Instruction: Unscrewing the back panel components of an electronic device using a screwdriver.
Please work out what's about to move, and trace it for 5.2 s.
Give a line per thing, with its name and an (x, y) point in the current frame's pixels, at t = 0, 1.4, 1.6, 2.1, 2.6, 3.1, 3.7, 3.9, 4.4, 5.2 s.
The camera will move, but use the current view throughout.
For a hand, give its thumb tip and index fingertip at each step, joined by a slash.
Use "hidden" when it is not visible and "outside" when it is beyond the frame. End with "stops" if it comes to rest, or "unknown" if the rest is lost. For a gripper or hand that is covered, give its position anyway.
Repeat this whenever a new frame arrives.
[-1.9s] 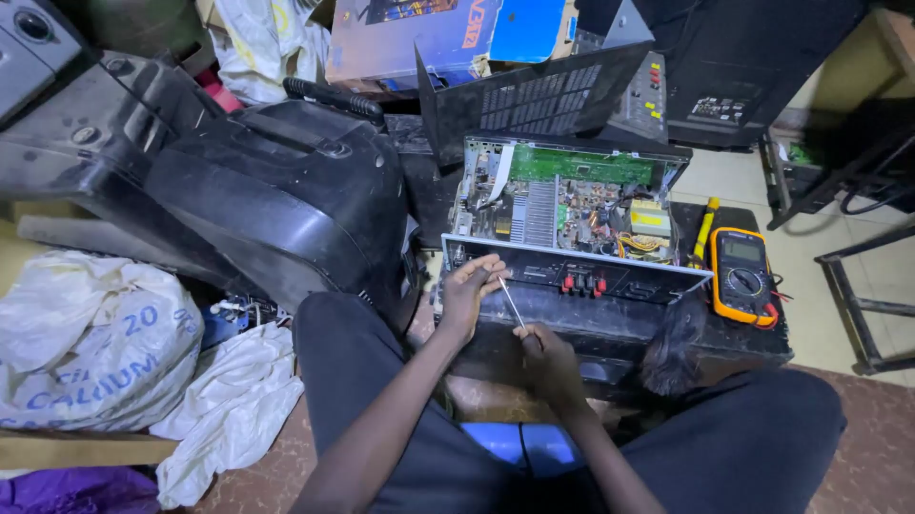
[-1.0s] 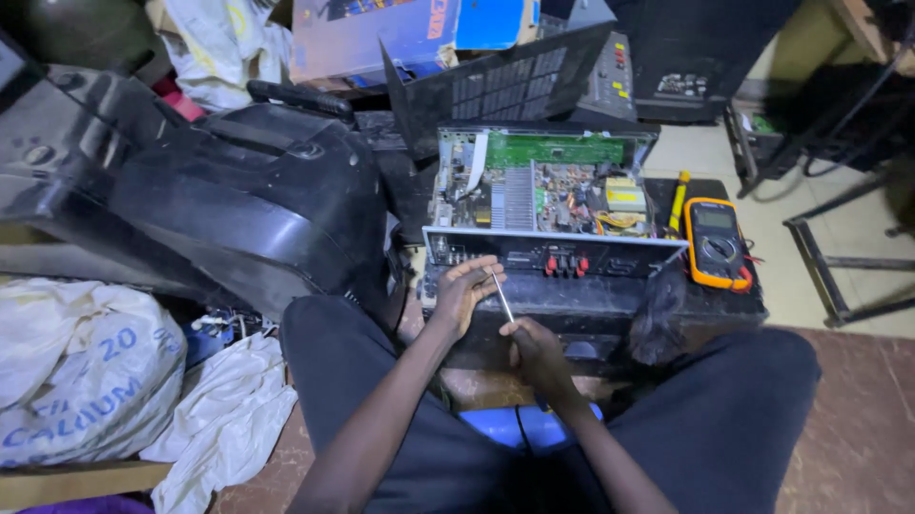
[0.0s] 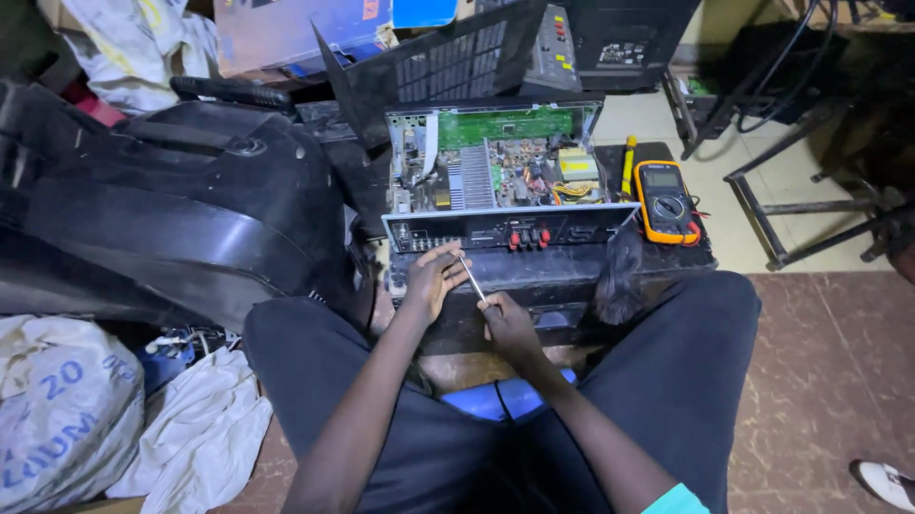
blue and yellow screwdriver: (483, 298) (470, 313) (469, 311) (468, 309) (466, 313) (467, 313) (471, 314) (470, 314) (482, 314) (483, 316)
left hand: (456, 253)/(458, 244) (457, 248)/(462, 249) (457, 246)/(461, 249) (458, 247)/(462, 249) (439, 194)/(440, 184) (480, 209)/(460, 212) (476, 231)/(459, 232) stops
right hand: (483, 303)/(481, 308) (464, 296)/(467, 307) (463, 295)/(465, 306) (461, 290)/(461, 302) (463, 291)/(456, 302) (456, 293)/(457, 309) (458, 290)/(461, 303) (463, 285)/(457, 299) (472, 301)/(468, 305) (480, 326)/(474, 319)

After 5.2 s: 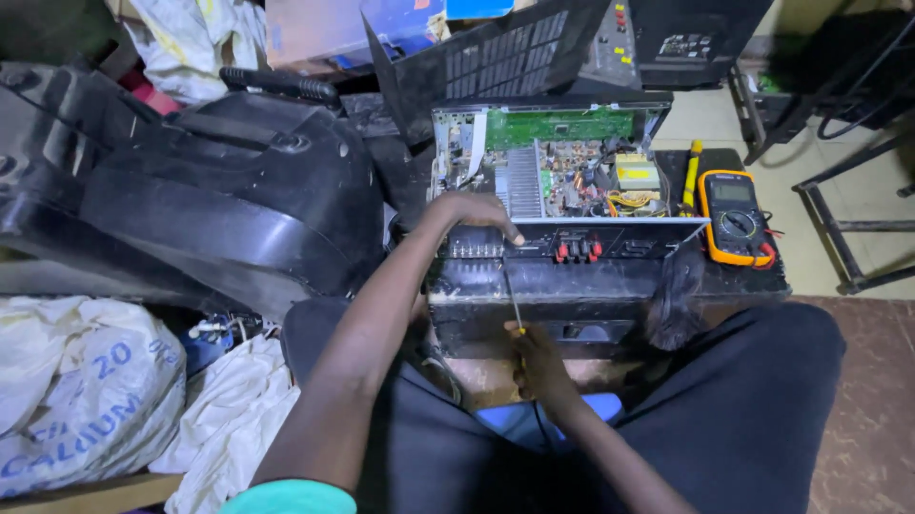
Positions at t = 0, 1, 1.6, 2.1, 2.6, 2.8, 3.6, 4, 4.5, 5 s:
left hand: (519, 241)/(503, 237) (521, 234)/(499, 232) (519, 236)/(499, 233) (518, 230)/(500, 229) (517, 231)/(501, 228) (517, 231)/(499, 229) (516, 231)/(498, 227) (517, 231)/(499, 228) (516, 232)/(507, 219) (517, 232)/(505, 216)

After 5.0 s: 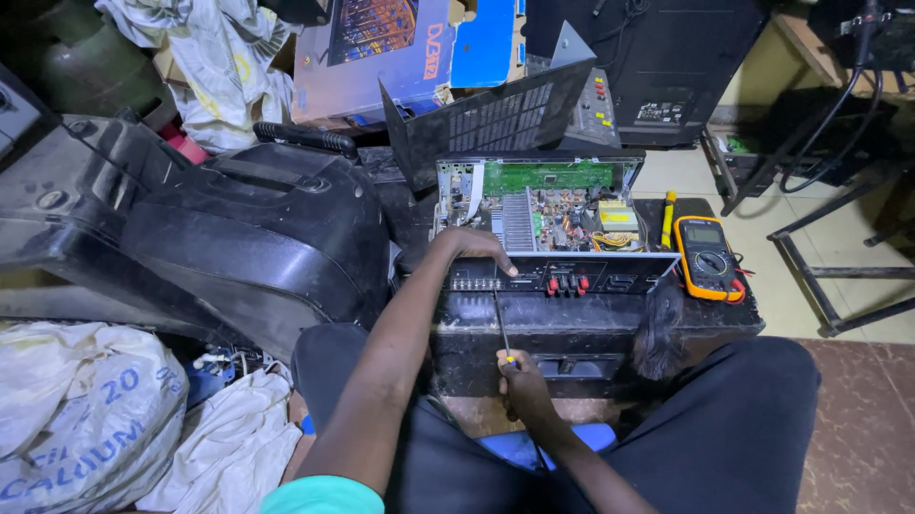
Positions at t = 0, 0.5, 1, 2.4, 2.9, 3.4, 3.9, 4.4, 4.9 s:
right hand: (503, 358)/(496, 355) (516, 359)/(502, 369) (499, 364)/(503, 372) (495, 357)/(502, 369) (507, 346)/(491, 366) (506, 349)/(499, 370) (512, 361)/(528, 370) (516, 353)/(509, 369) (515, 359)/(525, 367)

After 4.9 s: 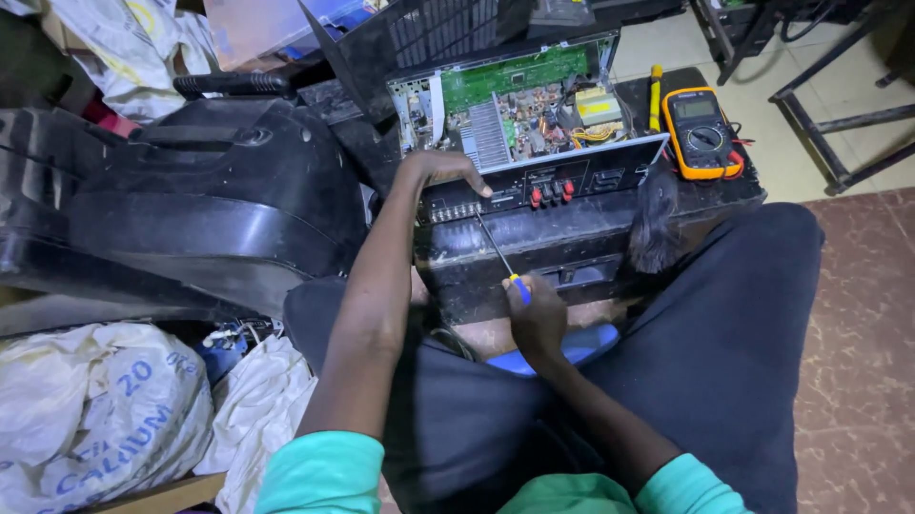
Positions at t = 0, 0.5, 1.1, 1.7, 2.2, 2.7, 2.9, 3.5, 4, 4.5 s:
blue and yellow screwdriver: (512, 274) (501, 278) (495, 281) (500, 279) (509, 280) (502, 283) (500, 280) (522, 250) (512, 222) (510, 230)
left hand: (484, 184)/(476, 185) (478, 186)/(470, 186) (481, 183)/(474, 186) (482, 185)/(474, 189) (485, 191)/(480, 193) (486, 189)/(480, 191) (487, 190)/(481, 190) (469, 158)/(455, 135) (478, 243)/(473, 255) (480, 244)/(478, 239)
right hand: (507, 282)/(519, 287) (490, 285)/(500, 298) (499, 278)/(485, 295) (516, 273)/(498, 297) (498, 285)/(519, 291) (505, 280)/(495, 295) (504, 272)/(490, 290) (509, 260)/(517, 258) (506, 232)/(503, 221) (496, 242)/(496, 236)

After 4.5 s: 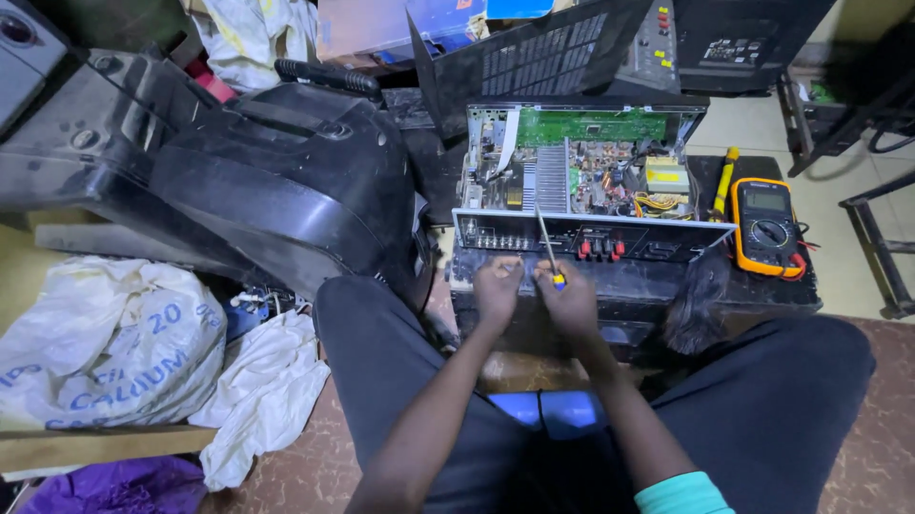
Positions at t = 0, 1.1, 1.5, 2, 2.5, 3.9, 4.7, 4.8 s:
blue and yellow screwdriver: (553, 266) (515, 260) (538, 257) (544, 261) (540, 258) (576, 249) (531, 291) (530, 292)
left hand: (519, 270)/(519, 265) (504, 261)/(506, 265) (498, 247)/(502, 252) (530, 247)/(513, 237) (535, 243)/(515, 240) (521, 232)/(526, 228) (494, 220)/(503, 217) (494, 219)/(502, 217)
right hand: (537, 273)/(539, 267) (508, 269)/(503, 263) (518, 265)/(517, 260) (511, 258)/(517, 256) (507, 247)/(525, 247) (526, 247)/(531, 243) (530, 298)/(538, 308) (530, 297)/(537, 306)

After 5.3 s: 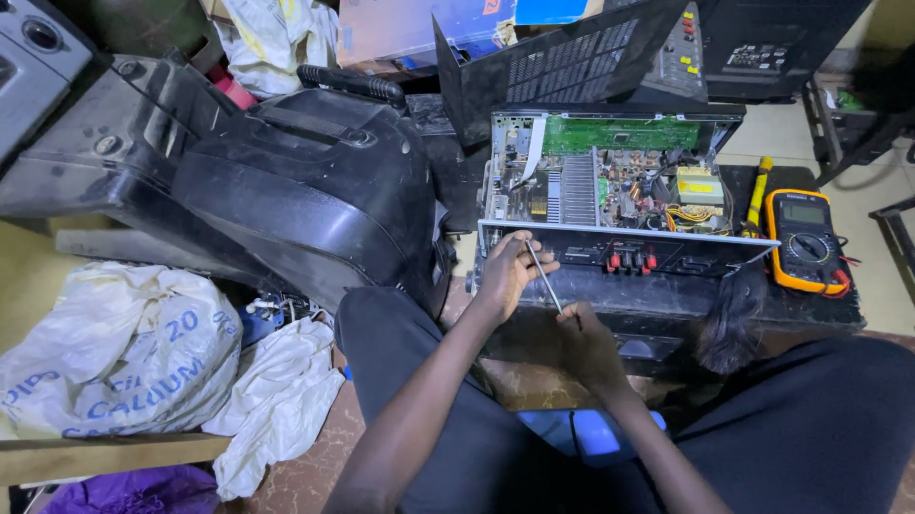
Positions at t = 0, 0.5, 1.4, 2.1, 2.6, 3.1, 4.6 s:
blue and yellow screwdriver: (559, 308) (554, 319) (552, 331) stops
left hand: (520, 235)/(530, 235) (517, 241)/(529, 239) (557, 250)/(553, 244) (589, 248)/(547, 231) stops
right hand: (560, 315)/(567, 325) (560, 322)/(554, 326) (554, 337)/(549, 341) (549, 330)/(546, 331) (548, 329)/(549, 328) (532, 340)/(542, 335) (557, 326)/(544, 337)

